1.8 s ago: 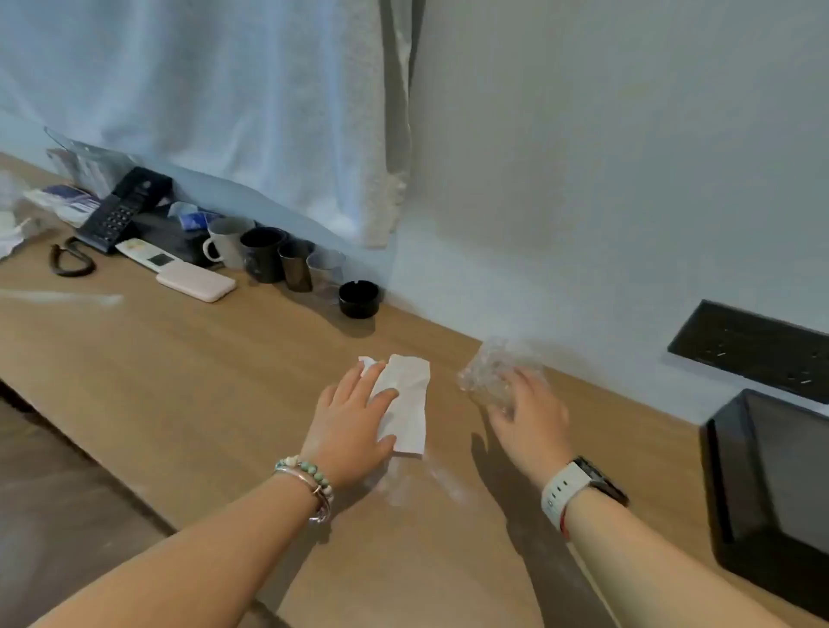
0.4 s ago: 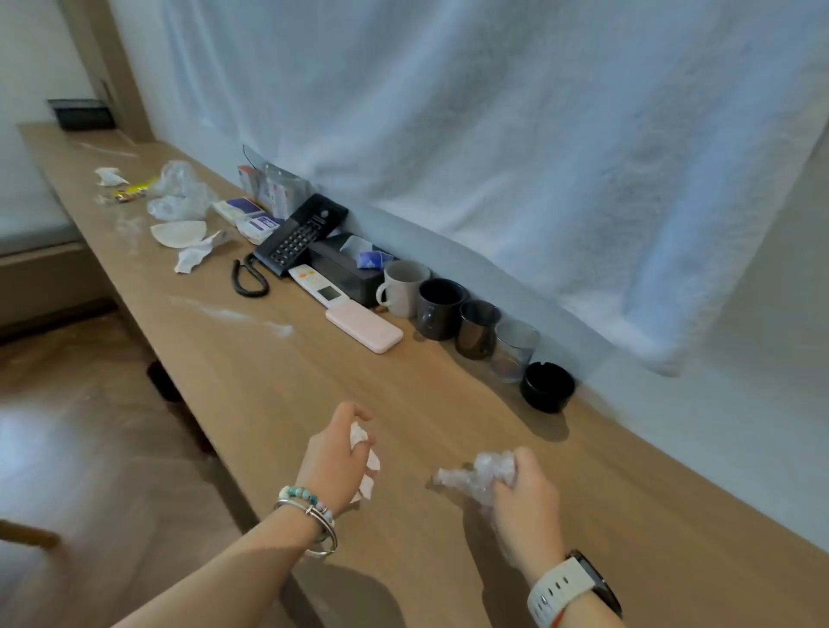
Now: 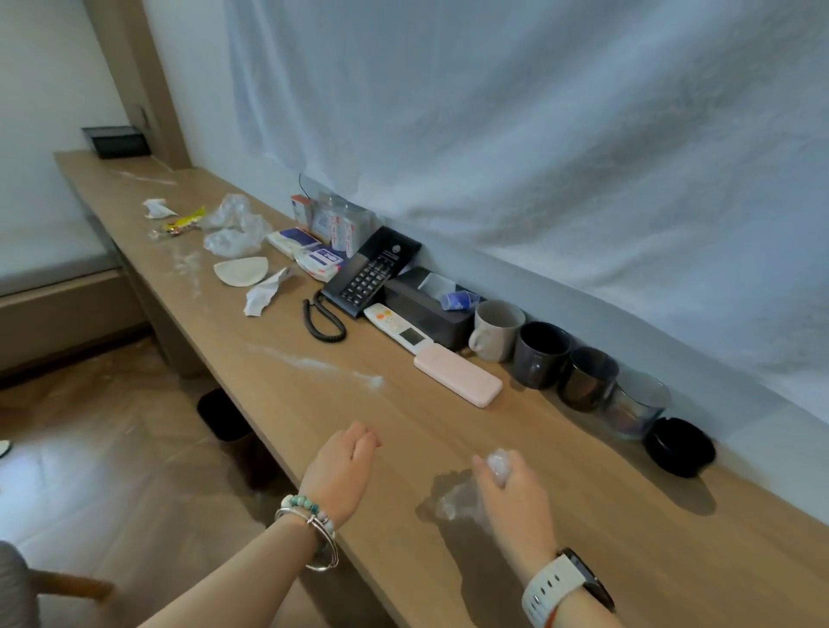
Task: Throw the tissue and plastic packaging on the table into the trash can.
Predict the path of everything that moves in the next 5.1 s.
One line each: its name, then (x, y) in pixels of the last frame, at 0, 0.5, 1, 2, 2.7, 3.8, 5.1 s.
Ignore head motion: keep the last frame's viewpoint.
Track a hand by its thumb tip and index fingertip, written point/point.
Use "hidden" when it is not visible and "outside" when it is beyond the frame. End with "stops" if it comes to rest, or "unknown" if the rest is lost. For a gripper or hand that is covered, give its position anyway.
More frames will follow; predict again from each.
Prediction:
flat white tissue: (398, 446) (284, 351) (204, 289) (248, 280) hidden (122, 374) hidden
small clear plastic wrap: (471, 492) (354, 373) (251, 303) (300, 292) (264, 283) (157, 378) hidden
round white paper coaster: (241, 271) (241, 271) (241, 271) (252, 260) (217, 271) (138, 357) hidden
long white tissue: (264, 293) (264, 293) (264, 293) (257, 287) (230, 286) (155, 352) hidden
left hand: (372, 426)/(385, 445) (296, 348)/(292, 337) (211, 284)/(213, 282) (248, 274)/(250, 274) (218, 271)/(215, 268) (134, 362)/(128, 356) (152, 357)/(153, 364)
right hand: (473, 454)/(482, 473) (371, 352)/(372, 353) (264, 285)/(264, 288) (255, 290)/(275, 295) (259, 280)/(261, 283) (173, 357)/(180, 350) (179, 360)/(186, 364)

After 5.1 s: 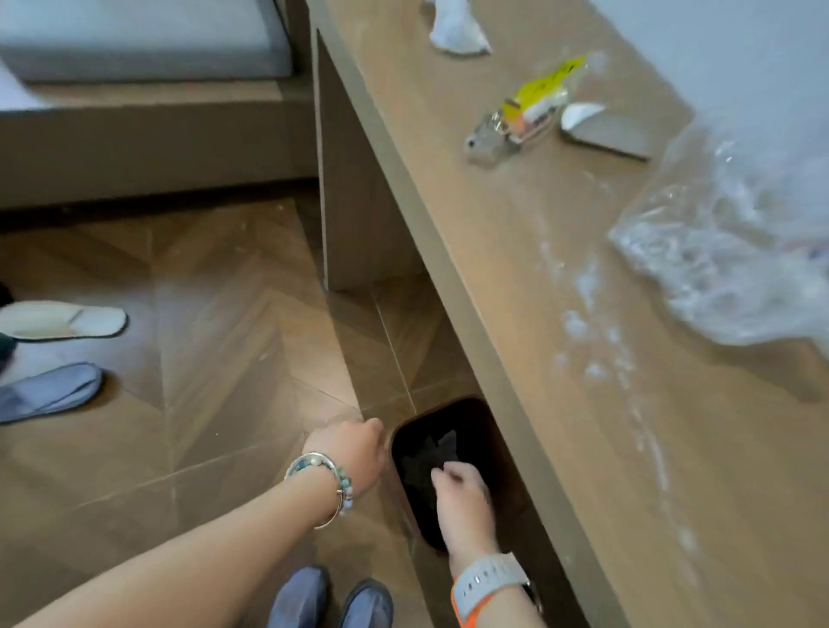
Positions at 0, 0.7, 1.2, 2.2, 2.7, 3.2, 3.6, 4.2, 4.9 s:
yellow snack wrapper: (525, 110) (525, 110) (558, 77) (530, 121) (561, 144) (522, 237) (414, 388) (411, 465) hidden
crumpled white tissue: (456, 26) (456, 26) (456, 26) (471, 94) (500, 107) (484, 270) (405, 456) (386, 492) (447, 472)
left hand: (385, 435)/(375, 432) (677, 227)/(645, 213) (586, 107)/(580, 111) (441, 139)/(446, 98) (515, 78)/(506, 88) (523, 229)/(531, 228) (422, 425)/(440, 416) (385, 455)/(387, 452) (436, 462)/(428, 441)
right hand: (437, 467)/(438, 460) (734, 307)/(707, 288) (638, 141)/(655, 108) (535, 131)/(527, 96) (579, 131)/(570, 124) (549, 259)/(538, 237) (405, 468)/(421, 451) (413, 500)/(430, 476) (468, 499)/(469, 508)

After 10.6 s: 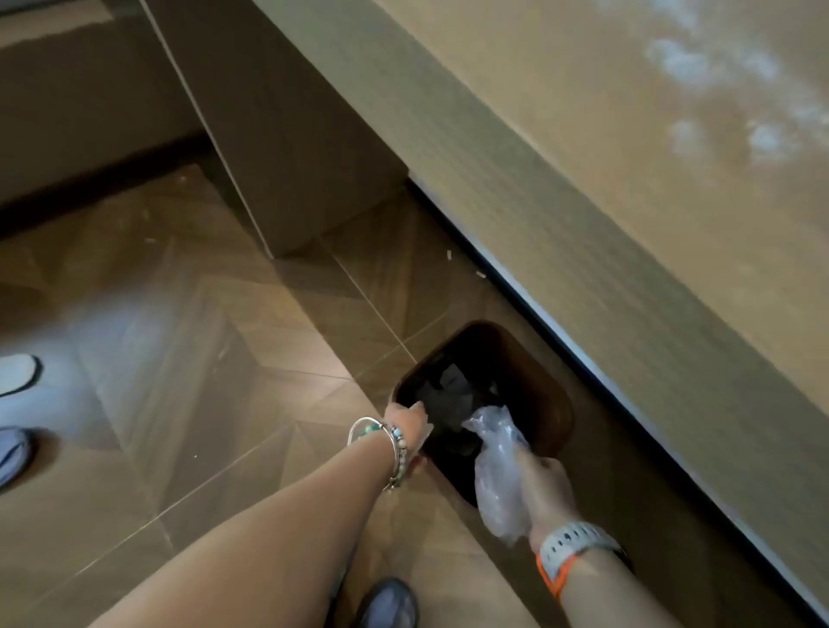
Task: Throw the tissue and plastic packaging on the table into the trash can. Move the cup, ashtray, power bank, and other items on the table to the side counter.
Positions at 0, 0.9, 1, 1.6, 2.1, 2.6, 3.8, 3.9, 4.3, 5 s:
left hand: (417, 409)/(410, 422) (415, 422)/(418, 394) (386, 405)/(394, 378) unknown
right hand: (505, 435)/(507, 458) (449, 453)/(459, 437) (425, 438)/(434, 417) unknown

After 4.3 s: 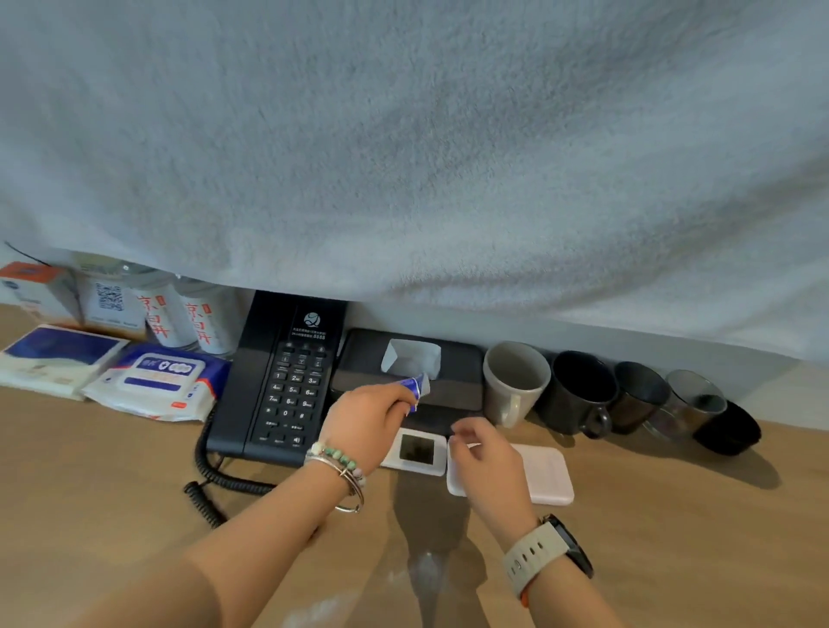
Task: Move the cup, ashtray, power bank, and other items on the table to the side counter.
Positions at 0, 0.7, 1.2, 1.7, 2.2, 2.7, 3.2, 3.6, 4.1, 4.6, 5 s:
small blue wrapper: (413, 386) outside outside outside hidden hidden hidden hidden hidden hidden hidden
left hand: (406, 393)/(416, 392) outside outside outside outside outside (16, 544)/(49, 512) (383, 472)/(391, 444) (508, 437)/(496, 409) (508, 397)/(515, 417) (505, 399)/(516, 422)
right hand: (455, 431)/(448, 422) outside outside outside outside outside (49, 552)/(71, 524) (410, 488)/(408, 468) (567, 455)/(562, 442) (590, 413)/(580, 414) (595, 426)/(587, 443)

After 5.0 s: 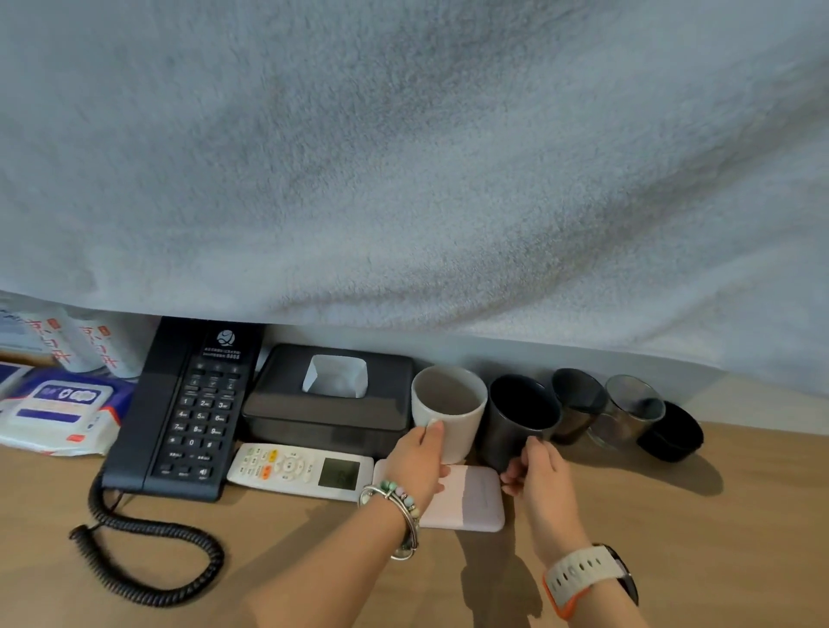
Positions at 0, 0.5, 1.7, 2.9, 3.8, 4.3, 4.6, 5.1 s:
white mug: (448, 410) (301, 444) hidden hidden outside outside outside outside
black mug: (519, 420) (428, 428) outside outside outside outside outside outside
left hand: (432, 415)/(442, 441) (271, 461)/(276, 507) unknown
right hand: (528, 441)/(517, 461) (448, 463)/(441, 514) outside outside outside outside outside outside

